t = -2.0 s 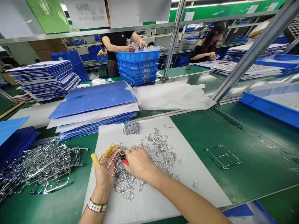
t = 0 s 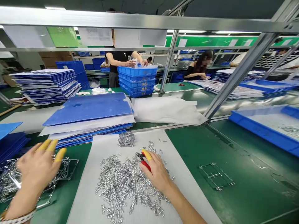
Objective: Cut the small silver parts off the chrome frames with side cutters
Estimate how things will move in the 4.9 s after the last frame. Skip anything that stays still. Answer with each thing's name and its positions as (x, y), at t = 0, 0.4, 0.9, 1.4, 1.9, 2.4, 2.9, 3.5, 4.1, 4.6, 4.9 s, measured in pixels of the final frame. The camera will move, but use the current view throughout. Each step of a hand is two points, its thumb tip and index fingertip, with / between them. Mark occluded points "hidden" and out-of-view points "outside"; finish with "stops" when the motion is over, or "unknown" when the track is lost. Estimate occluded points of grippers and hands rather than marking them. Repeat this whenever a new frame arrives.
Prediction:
red-handled side cutters: (144, 162) (150, 160) (138, 171) (116, 181) (114, 182) (113, 181) (116, 176) (116, 171) (115, 171) (124, 172) (123, 172)
chrome sprue frame: (126, 139) (130, 137) (112, 155) (110, 172) (110, 172) (110, 172) (110, 173) (111, 175) stops
right hand: (142, 162)/(141, 151) (148, 160)/(148, 149) (138, 171)/(134, 160) (115, 182)/(118, 173) (115, 181)/(117, 173) (114, 182)/(117, 173) (118, 176)/(120, 169) (116, 172)/(120, 166) (118, 174)/(120, 164) (125, 172)/(128, 166) (125, 172)/(126, 166)

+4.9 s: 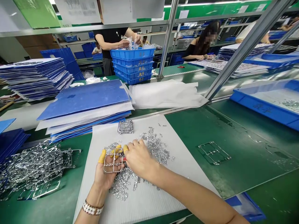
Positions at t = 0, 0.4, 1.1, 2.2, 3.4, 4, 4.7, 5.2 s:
red-handled side cutters: (125, 157) (123, 158) (122, 166) (113, 166) (120, 157) (115, 165) (115, 165) (122, 170)
chrome sprue frame: (114, 162) (113, 161) (112, 159) (111, 154) (111, 163) (109, 162) stops
left hand: (108, 149)/(119, 146) (108, 149)/(119, 146) (106, 149)/(118, 145) (101, 154)/(104, 142) (99, 150)/(111, 147) (97, 150)/(112, 145) (96, 150)/(111, 145) (94, 151)/(110, 145)
right hand: (127, 157)/(127, 152) (125, 158)/(127, 153) (125, 165)/(125, 159) (117, 162)/(111, 160) (118, 158)/(122, 152) (112, 167)/(117, 159) (116, 165)/(117, 157) (121, 171)/(124, 161)

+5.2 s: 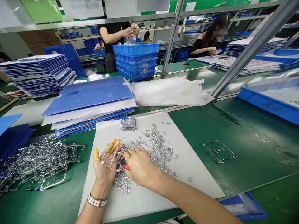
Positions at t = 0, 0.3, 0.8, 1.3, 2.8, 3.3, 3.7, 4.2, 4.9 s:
red-handled side cutters: (125, 166) (124, 165) (127, 155) (125, 156) (155, 140) (157, 143) (151, 148) (122, 161) (120, 161)
chrome sprue frame: (128, 123) (128, 123) (128, 123) (128, 123) (128, 123) (130, 123) (108, 133) (117, 154) (117, 153)
left hand: (98, 146)/(114, 141) (97, 147)/(113, 141) (96, 147)/(112, 140) (96, 147)/(113, 141) (130, 134)/(126, 120) (132, 129)/(133, 115) (101, 127)/(111, 120) (111, 143)/(119, 139) (110, 143)/(119, 137)
right hand: (124, 167)/(127, 158) (124, 166)/(126, 157) (127, 157)/(130, 151) (127, 157)/(128, 151) (154, 141)/(151, 133) (156, 144)/(153, 133) (150, 149)/(148, 141) (123, 161)/(124, 154) (122, 160)/(122, 154)

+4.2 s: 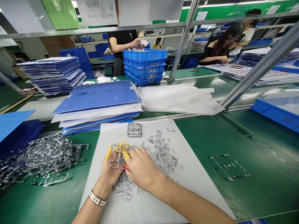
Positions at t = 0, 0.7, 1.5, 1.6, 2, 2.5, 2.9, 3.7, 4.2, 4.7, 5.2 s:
red-handled side cutters: (125, 166) (122, 165) (125, 156) (125, 156) (125, 157) (134, 158) (131, 158) (128, 158) (129, 167) (128, 166) (134, 146)
chrome sprue frame: (119, 157) (119, 157) (119, 160) (119, 160) (121, 161) (120, 159) (120, 159) (119, 159) (119, 158) (117, 157) (126, 157)
left hand: (114, 146)/(123, 142) (114, 145)/(122, 141) (116, 147)/(124, 145) (116, 147)/(124, 145) (118, 147)/(125, 145) (115, 147)/(127, 144) (115, 147)/(127, 145) (115, 146)/(126, 144) (114, 146)/(127, 145) (112, 145)/(125, 143) (134, 168)/(124, 146)
right hand: (126, 165)/(127, 159) (124, 164)/(125, 158) (126, 156)/(127, 150) (126, 157)/(127, 151) (129, 160)/(129, 153) (136, 158)/(137, 153) (133, 159)/(134, 153) (132, 156)/(133, 154) (133, 168)/(133, 161) (133, 165)/(131, 159) (129, 151)/(128, 146)

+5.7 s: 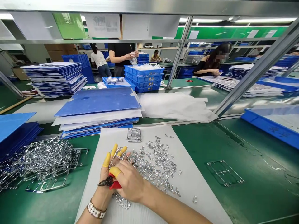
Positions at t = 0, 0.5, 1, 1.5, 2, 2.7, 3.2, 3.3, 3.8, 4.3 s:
red-handled side cutters: (111, 182) (123, 170) (121, 170) (126, 160) (126, 161) (127, 173) (124, 173) (127, 170) (129, 165) (128, 164)
left hand: (110, 152)/(120, 145) (108, 151)/(118, 146) (109, 150)/(118, 146) (109, 151)/(119, 148) (109, 151)/(119, 149) (104, 151)/(117, 146) stops
right hand: (114, 183)/(111, 176) (121, 170)/(123, 161) (122, 172)/(124, 160) (127, 162)/(129, 156) (127, 163)/(129, 157) (127, 174)/(130, 167) (130, 173)/(129, 166) (131, 170)/(130, 164) (131, 165)/(131, 159) (130, 164)/(131, 158)

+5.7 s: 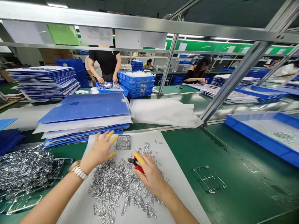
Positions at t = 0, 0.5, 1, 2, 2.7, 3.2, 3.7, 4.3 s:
red-handled side cutters: (137, 165) (150, 168) (150, 167) (153, 168) (153, 168) (153, 167) (120, 177) (110, 176)
chrome sprue frame: (123, 142) (125, 141) (126, 140) (128, 139) (133, 139) (114, 133) (104, 169) (104, 171)
left hand: (117, 151)/(119, 136) (124, 145)/(125, 130) (113, 147)/(132, 143) (118, 144)/(136, 145) (126, 147)/(141, 148) (112, 132)/(113, 121) (95, 155)/(108, 150) (96, 159)/(109, 154)
right hand: (134, 169)/(133, 156) (146, 169)/(146, 156) (147, 168)/(146, 157) (150, 169)/(149, 161) (151, 169)/(150, 161) (152, 168)/(150, 160) (121, 179)/(120, 172) (108, 177)/(112, 170)

